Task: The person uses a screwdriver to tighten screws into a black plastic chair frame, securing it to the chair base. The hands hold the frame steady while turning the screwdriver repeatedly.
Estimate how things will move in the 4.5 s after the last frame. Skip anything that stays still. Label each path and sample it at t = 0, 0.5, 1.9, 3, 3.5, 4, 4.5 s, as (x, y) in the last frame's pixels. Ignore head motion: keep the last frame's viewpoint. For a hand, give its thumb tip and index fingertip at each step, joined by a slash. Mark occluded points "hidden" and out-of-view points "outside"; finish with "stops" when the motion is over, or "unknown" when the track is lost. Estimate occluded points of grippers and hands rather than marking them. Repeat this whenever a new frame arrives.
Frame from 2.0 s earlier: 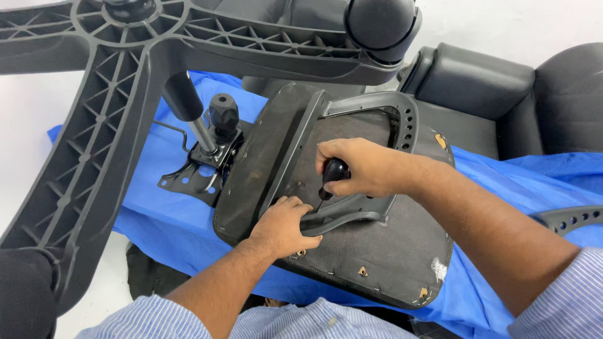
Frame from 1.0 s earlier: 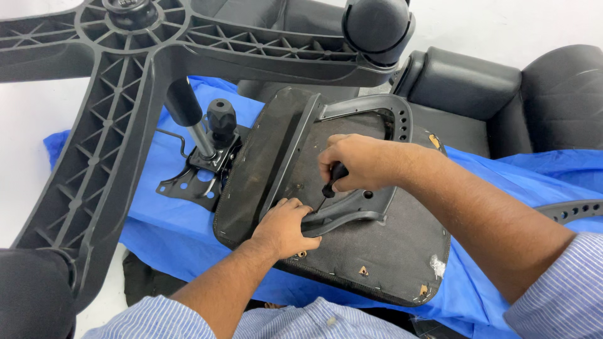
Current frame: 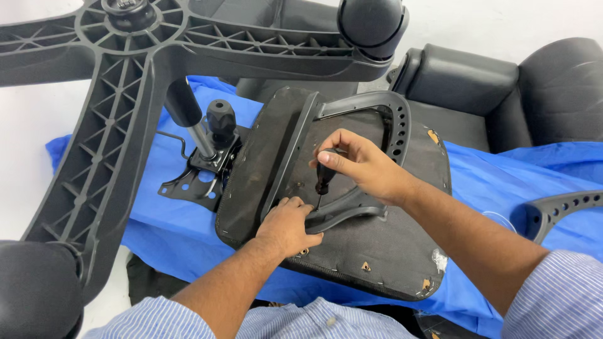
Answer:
black-handled screwdriver: (324, 177) (336, 173) (326, 171) (319, 173) (328, 163) (331, 102) (334, 147)
left hand: (320, 239)/(309, 209) (327, 243)/(306, 206) (307, 227)/(296, 210) (300, 225)/(264, 184) stops
right hand: (323, 156)/(318, 155) (337, 142)/(321, 157) (323, 143)/(319, 156) (319, 146)/(314, 157) (313, 181)/(311, 176) (313, 123)/(310, 125) (316, 168)/(312, 156)

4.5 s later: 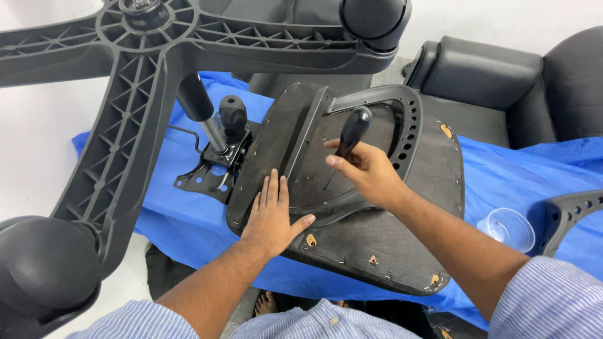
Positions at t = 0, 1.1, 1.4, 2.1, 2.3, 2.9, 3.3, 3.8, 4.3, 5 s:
black-handled screwdriver: (348, 141) (352, 170) (353, 170) (345, 166) (347, 165) (333, 168) (330, 176) stops
left hand: (313, 218)/(280, 174) (319, 224)/(290, 189) (319, 224)/(290, 188) (344, 185)/(340, 164) (344, 184)/(341, 165) (341, 188)/(326, 175) (337, 198)/(328, 184) (328, 229)/(316, 196) (321, 233)/(312, 206) (324, 231)/(309, 206)
right hand: (329, 162)/(326, 150) (335, 186)/(337, 179) (335, 187)/(336, 182) (338, 189)/(331, 177) (336, 194)/(332, 179) (338, 149)/(328, 148) (334, 154)/(320, 162) (329, 155)/(325, 165) (331, 153)/(321, 166) (330, 160)/(320, 165)

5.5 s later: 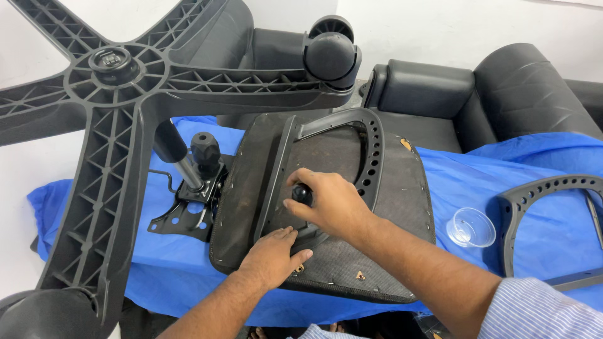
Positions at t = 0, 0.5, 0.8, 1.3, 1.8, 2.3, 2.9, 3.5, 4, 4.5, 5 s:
black-handled screwdriver: (302, 200) (313, 195) (309, 199) (311, 197) (310, 196) (311, 192) (317, 190) (317, 189) (308, 191) (306, 195) (308, 197)
right hand: (290, 206)/(295, 189) (309, 200)/(308, 191) (296, 191)/(308, 176) (298, 194)/(301, 173) (299, 203)/(297, 169) (301, 199)/(299, 167) (305, 197)/(310, 161) (307, 199)/(308, 163) (303, 202)/(295, 167) (297, 206)/(298, 162) (295, 207)/(299, 176)

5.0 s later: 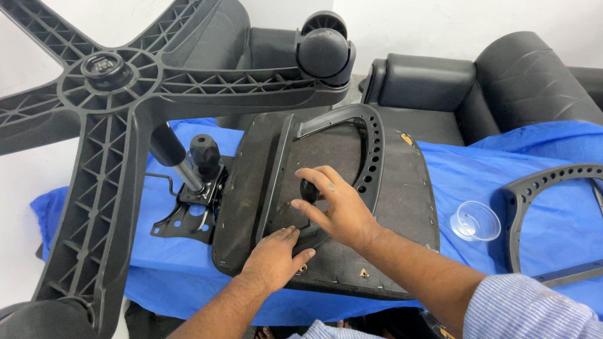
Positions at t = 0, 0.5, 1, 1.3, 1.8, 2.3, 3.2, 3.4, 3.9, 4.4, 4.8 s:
right hand: (296, 206)/(299, 175) (301, 202)/(296, 171) (298, 200)/(292, 171) (296, 202)/(290, 178) (296, 187)/(301, 183) (302, 180)/(293, 186) (307, 169)/(305, 174) (311, 168)/(306, 173) (304, 168)/(302, 170) (312, 166)/(308, 174) (300, 173)/(293, 177)

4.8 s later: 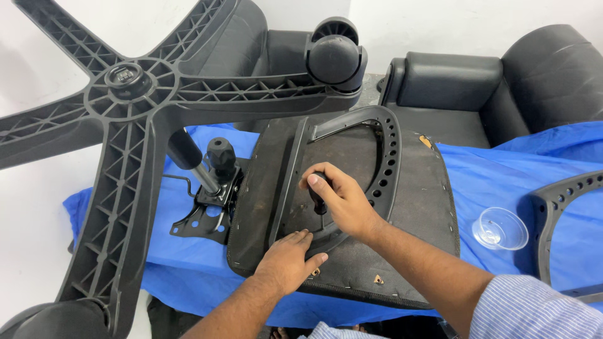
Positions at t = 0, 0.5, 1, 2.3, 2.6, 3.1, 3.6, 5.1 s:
right hand: (312, 179)/(306, 181) (304, 183)/(302, 185) (305, 184)/(301, 191) (307, 181)/(314, 181) (312, 179)/(309, 179) (312, 187)/(320, 179) (310, 192)/(310, 169) (311, 203)/(305, 175)

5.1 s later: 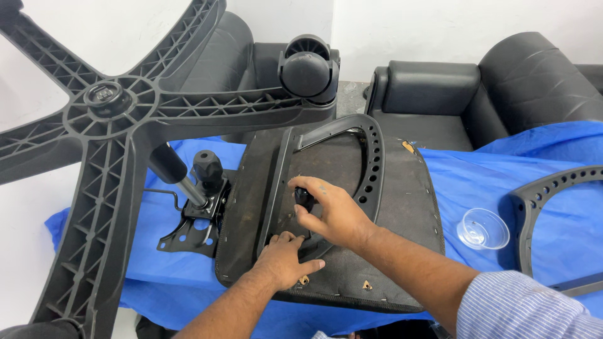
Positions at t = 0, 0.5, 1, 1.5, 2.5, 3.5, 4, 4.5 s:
right hand: (297, 212)/(291, 184) (301, 207)/(292, 175) (293, 222)/(278, 187) (285, 217)/(280, 192) (290, 208)/(286, 182) (292, 209)/(289, 179) (302, 206)/(293, 180) (294, 207)/(293, 175)

